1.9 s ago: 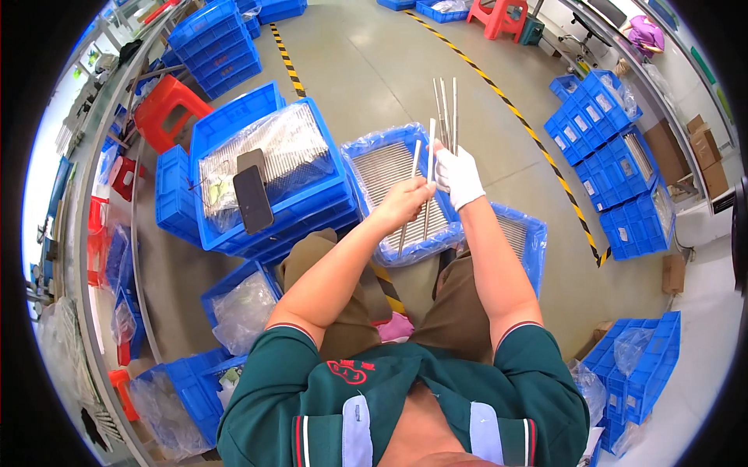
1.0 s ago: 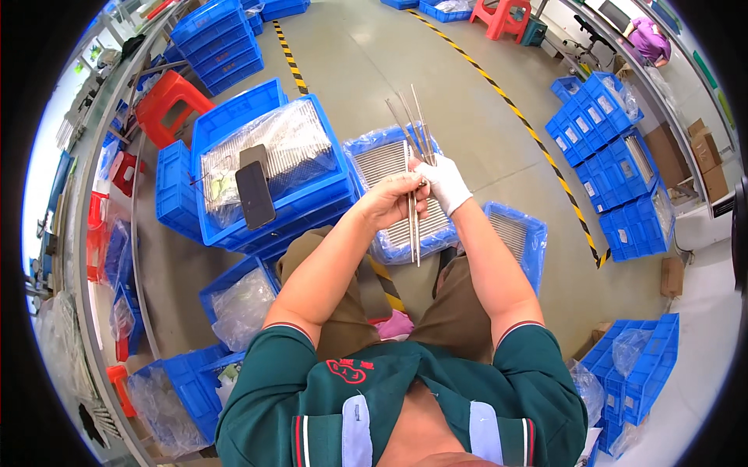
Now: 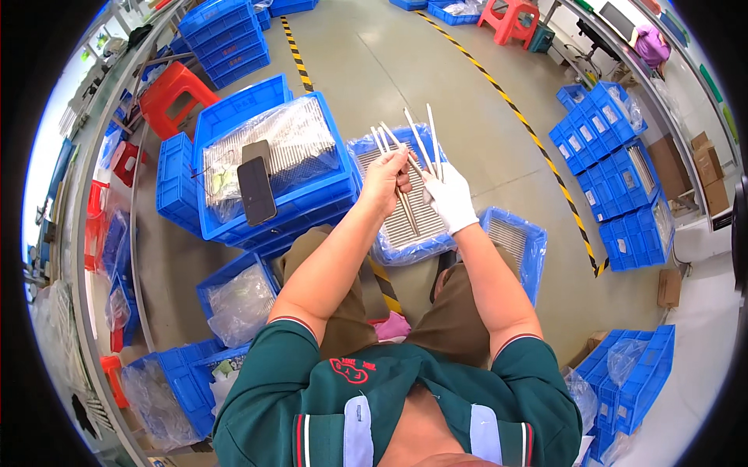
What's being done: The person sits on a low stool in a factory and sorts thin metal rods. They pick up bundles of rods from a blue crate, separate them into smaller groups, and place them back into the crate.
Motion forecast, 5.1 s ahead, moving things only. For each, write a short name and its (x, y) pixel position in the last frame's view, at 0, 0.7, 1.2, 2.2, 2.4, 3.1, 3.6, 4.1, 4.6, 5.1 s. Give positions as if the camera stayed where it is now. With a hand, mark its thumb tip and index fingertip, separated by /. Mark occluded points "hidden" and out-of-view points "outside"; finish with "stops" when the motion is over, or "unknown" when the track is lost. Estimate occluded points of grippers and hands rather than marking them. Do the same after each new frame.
bundle of thin metal rods: (396, 180) (414, 199) (412, 203) (370, 166) (379, 174) (392, 184) (388, 180) (393, 184) (393, 185) (392, 178)
bundle of thin metal rods: (424, 149) (452, 125) (475, 133) (410, 161) (413, 156) (419, 155) (414, 156) (416, 156) (416, 155) (419, 150)
left hand: (404, 149)/(411, 158) (435, 184)/(434, 195) (419, 173)/(428, 188) (362, 131)/(375, 138) (380, 137)/(389, 146) (402, 148)/(408, 159) (398, 149)/(400, 159) (398, 152)/(406, 158) (395, 149)/(408, 154) (398, 143)/(412, 145)
right hand: (424, 175)/(424, 177) (442, 152)/(439, 159) (463, 147)/(461, 153) (426, 187)/(421, 184) (422, 183)/(417, 179) (424, 180)/(420, 168) (416, 181)/(414, 173) (419, 181)/(416, 174) (421, 181)/(416, 173) (421, 180)/(421, 180)

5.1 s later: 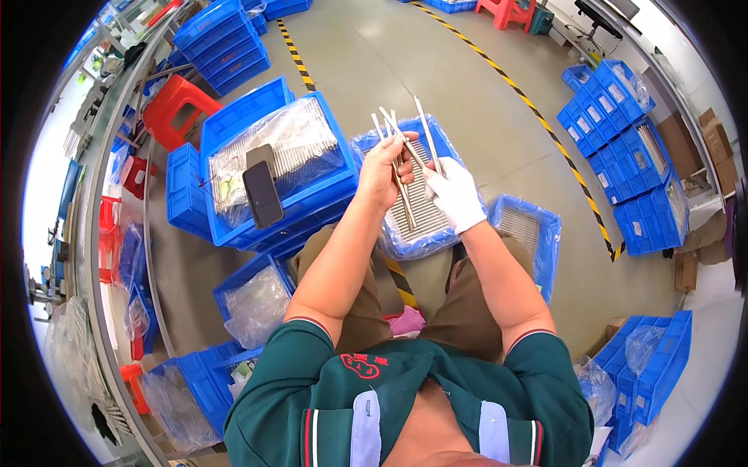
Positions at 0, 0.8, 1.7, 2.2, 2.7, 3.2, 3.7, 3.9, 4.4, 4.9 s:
bundle of thin metal rods: (395, 172) (398, 181) (423, 204) (407, 199) (412, 197) (372, 162) (362, 163) (374, 165) (391, 175) (409, 191)
bundle of thin metal rods: (421, 141) (422, 136) (455, 116) (489, 131) (423, 134) (413, 143) (388, 157) (391, 156) (401, 152) (410, 143)
left hand: (398, 136)/(414, 137) (405, 142)/(414, 153) (441, 178)/(440, 194) (415, 165)/(419, 183) (413, 159)/(424, 176) (359, 126)/(372, 135) (343, 126)/(359, 131) (362, 128)/(376, 134) (393, 142)/(405, 149) (418, 155)/(425, 166)
right hand: (425, 171)/(425, 172) (421, 163)/(420, 166) (442, 138)/(443, 150) (482, 131)/(478, 138) (421, 152)/(423, 167) (431, 172)/(421, 164) (419, 184)/(408, 175) (419, 181)/(410, 173) (420, 175)/(415, 184) (431, 155)/(424, 175)

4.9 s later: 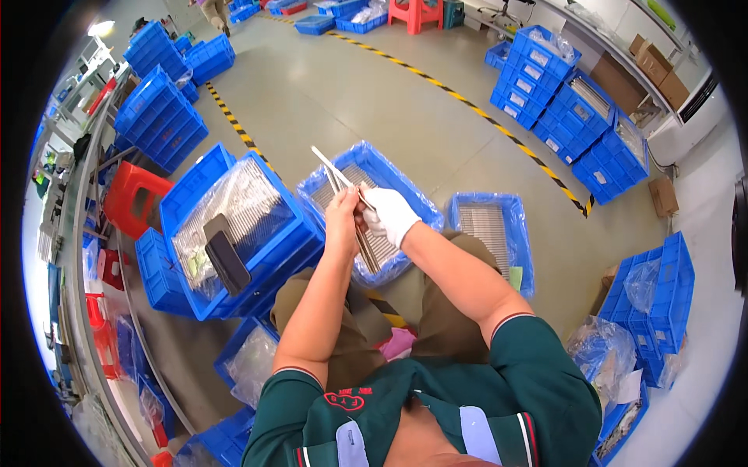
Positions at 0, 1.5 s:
right hand: (365, 184)/(364, 205) (371, 176)/(373, 188)

